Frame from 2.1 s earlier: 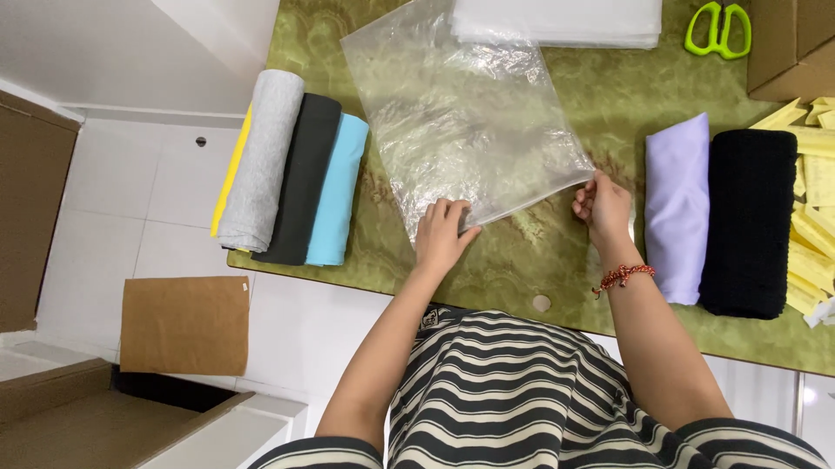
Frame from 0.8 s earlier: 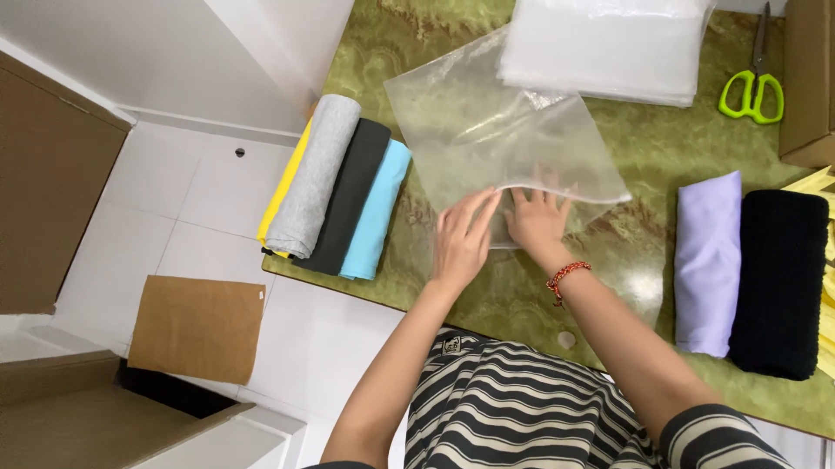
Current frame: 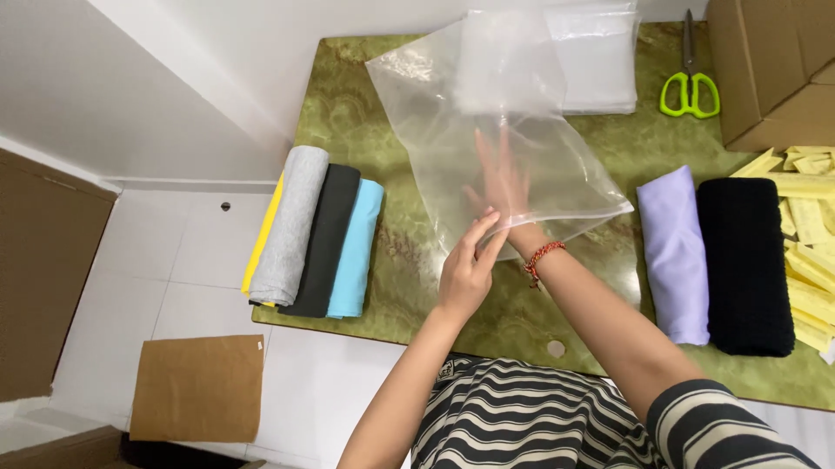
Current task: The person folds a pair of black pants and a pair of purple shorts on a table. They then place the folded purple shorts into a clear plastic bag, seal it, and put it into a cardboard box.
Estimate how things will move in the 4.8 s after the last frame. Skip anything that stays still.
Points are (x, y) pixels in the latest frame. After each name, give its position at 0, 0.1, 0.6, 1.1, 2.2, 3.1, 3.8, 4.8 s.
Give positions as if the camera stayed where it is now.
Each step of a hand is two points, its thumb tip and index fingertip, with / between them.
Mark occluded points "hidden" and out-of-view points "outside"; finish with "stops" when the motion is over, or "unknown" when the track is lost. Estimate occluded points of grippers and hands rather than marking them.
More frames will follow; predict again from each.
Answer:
clear plastic zip bag: (493, 146) (496, 144) (495, 176) (487, 174) (496, 166) (498, 172) (486, 166) (467, 158)
folded purple shorts: (675, 257) (675, 257) (681, 248) (663, 254) (655, 276) (574, 268) (532, 196) (490, 182)
left hand: (477, 243)/(508, 224) (486, 243)/(516, 226) (504, 280)/(517, 249) (494, 281)/(501, 247) (505, 263)/(524, 223) (498, 259)/(531, 228) (485, 258)/(505, 230) (442, 257)/(417, 225)
right hand: (464, 191)/(474, 134) (474, 218)/(480, 179) (657, 249)/(669, 222) (654, 251)/(676, 224) (639, 276)/(674, 274) (561, 261)/(578, 250) (516, 202)/(534, 198) (486, 183)/(490, 189)

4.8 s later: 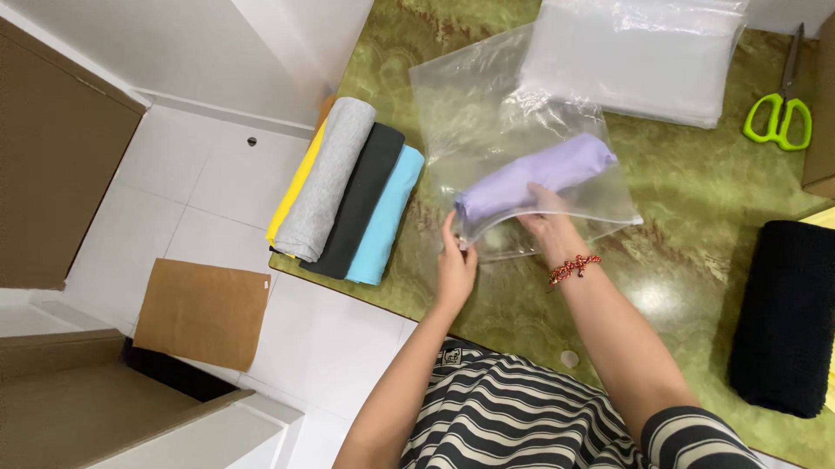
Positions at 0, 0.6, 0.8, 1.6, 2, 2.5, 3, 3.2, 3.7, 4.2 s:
clear plastic zip bag: (519, 150) (538, 173) (564, 189) (568, 197) (537, 209) (540, 213) (519, 222) (520, 227) (569, 241) (567, 229)
folded purple shorts: (535, 179) (547, 197) (572, 213) (572, 208) (542, 201) (547, 203) (506, 173) (507, 176) (561, 191) (541, 150)
left hand: (473, 252)/(454, 213) (471, 279)/(425, 233) (484, 259)/(448, 238) (522, 285)/(490, 255) (488, 300)/(462, 266) (506, 251)/(473, 241) (485, 282)/(460, 266) (474, 258)/(440, 249) (509, 240)/(482, 232) (496, 239)/(477, 231)
right hand: (531, 179)/(531, 185) (599, 207)/(618, 216) (608, 242)/(652, 242) (514, 247)/(508, 222) (507, 228)/(511, 201) (521, 245)/(519, 218) (493, 207)/(490, 182) (519, 219)/(530, 175) (538, 233)/(549, 204) (522, 186)/(517, 161)

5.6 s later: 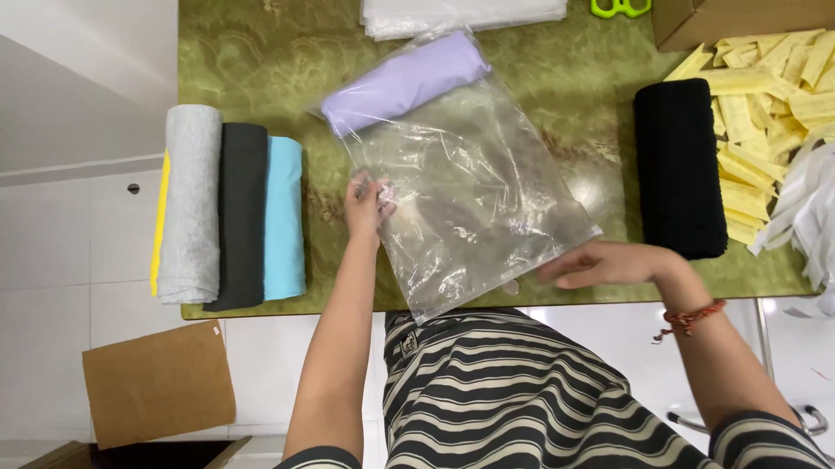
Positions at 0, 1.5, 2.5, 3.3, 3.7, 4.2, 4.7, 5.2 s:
clear plastic zip bag: (450, 180) (432, 157) (435, 169) (425, 159) (424, 159) (430, 135) (440, 160) (440, 158)
folded purple shorts: (406, 83) (406, 83) (406, 83) (406, 83) (406, 83) (406, 83) (406, 83) (401, 67)
left hand: (371, 181)/(364, 174) (403, 165)/(389, 142) (496, 241)/(490, 205) (518, 174)/(516, 179) (512, 188)/(503, 195) (380, 246)/(377, 255) (356, 212)/(354, 203) (356, 188)/(356, 191)
right hand: (554, 281)/(539, 276) (423, 160)/(422, 131) (560, 214)/(557, 203) (522, 179)/(520, 182) (535, 164)/(531, 170) (557, 137)/(551, 145) (550, 128)/(546, 129) (519, 123)/(522, 123)

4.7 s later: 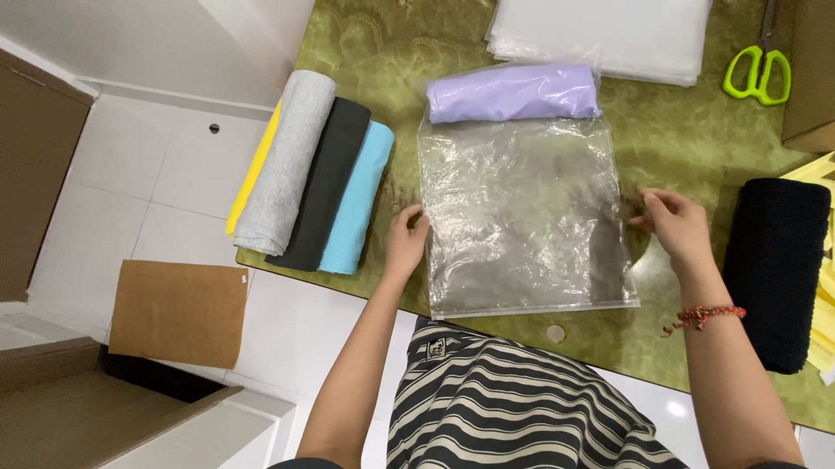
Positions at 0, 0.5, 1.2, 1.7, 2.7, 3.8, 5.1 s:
clear plastic zip bag: (524, 193) (523, 191) (536, 58) (524, 161) (566, 219) (576, 260) (576, 260)
folded purple shorts: (513, 94) (512, 94) (522, 70) (519, 137) (569, 183) (579, 217) (579, 217)
left hand: (425, 218)/(425, 208) (429, 194)/(427, 196) (409, 39)/(411, 54) (418, 195)/(420, 211) (463, 226)/(463, 236) (753, 73)/(757, 64) unknown
right hand: (646, 195)/(639, 194) (611, 179)/(613, 181) (679, 29)/(673, 44) (624, 211)/(625, 214) (639, 270)/(645, 272) (831, 219)/(820, 200) unknown

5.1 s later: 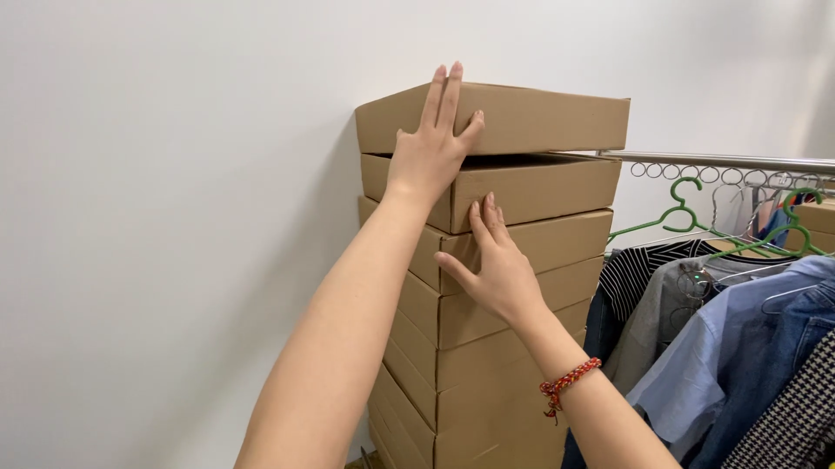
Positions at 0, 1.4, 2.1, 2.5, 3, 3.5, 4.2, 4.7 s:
brown cardboard box: (493, 120) (234, 438) outside outside outside outside outside outside
right hand: (439, 258)/(475, 203) (364, 381)/(346, 380) outside outside outside outside outside outside

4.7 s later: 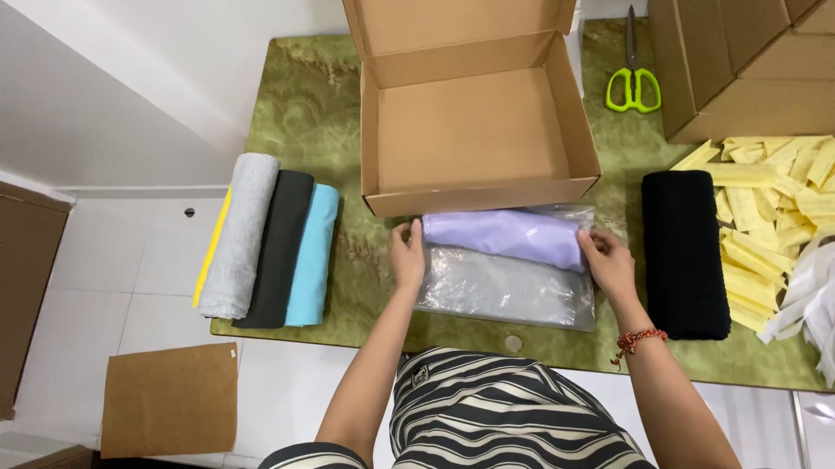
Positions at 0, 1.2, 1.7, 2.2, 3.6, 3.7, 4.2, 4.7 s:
clear plastic zip bag: (504, 267) (547, 295) (508, 178) (481, 145) (471, 147) (471, 147) hidden hidden
folded purple shorts: (504, 237) (547, 267) (504, 147) (474, 121) (466, 123) (466, 123) hidden hidden
brown cardboard box: (472, 117) (472, 117) (472, 117) (472, 117) (473, 106) (476, 105) (489, 134) (482, 148)
left hand: (419, 223)/(411, 230) (476, 272)/(455, 251) (422, 159)/(396, 148) (417, 129)/(392, 130) (377, 206)/(371, 195) (378, 206)/(370, 194) (356, 199)/(364, 188) (381, 204)/(366, 197)
right hand: (578, 233)/(589, 235) (620, 276)/(623, 269) (589, 141)/(599, 122) (526, 107)/(543, 101) (608, 36)/(608, 32) (615, 63)/(611, 58) (639, 190)/(623, 181) (592, 238)/(608, 222)

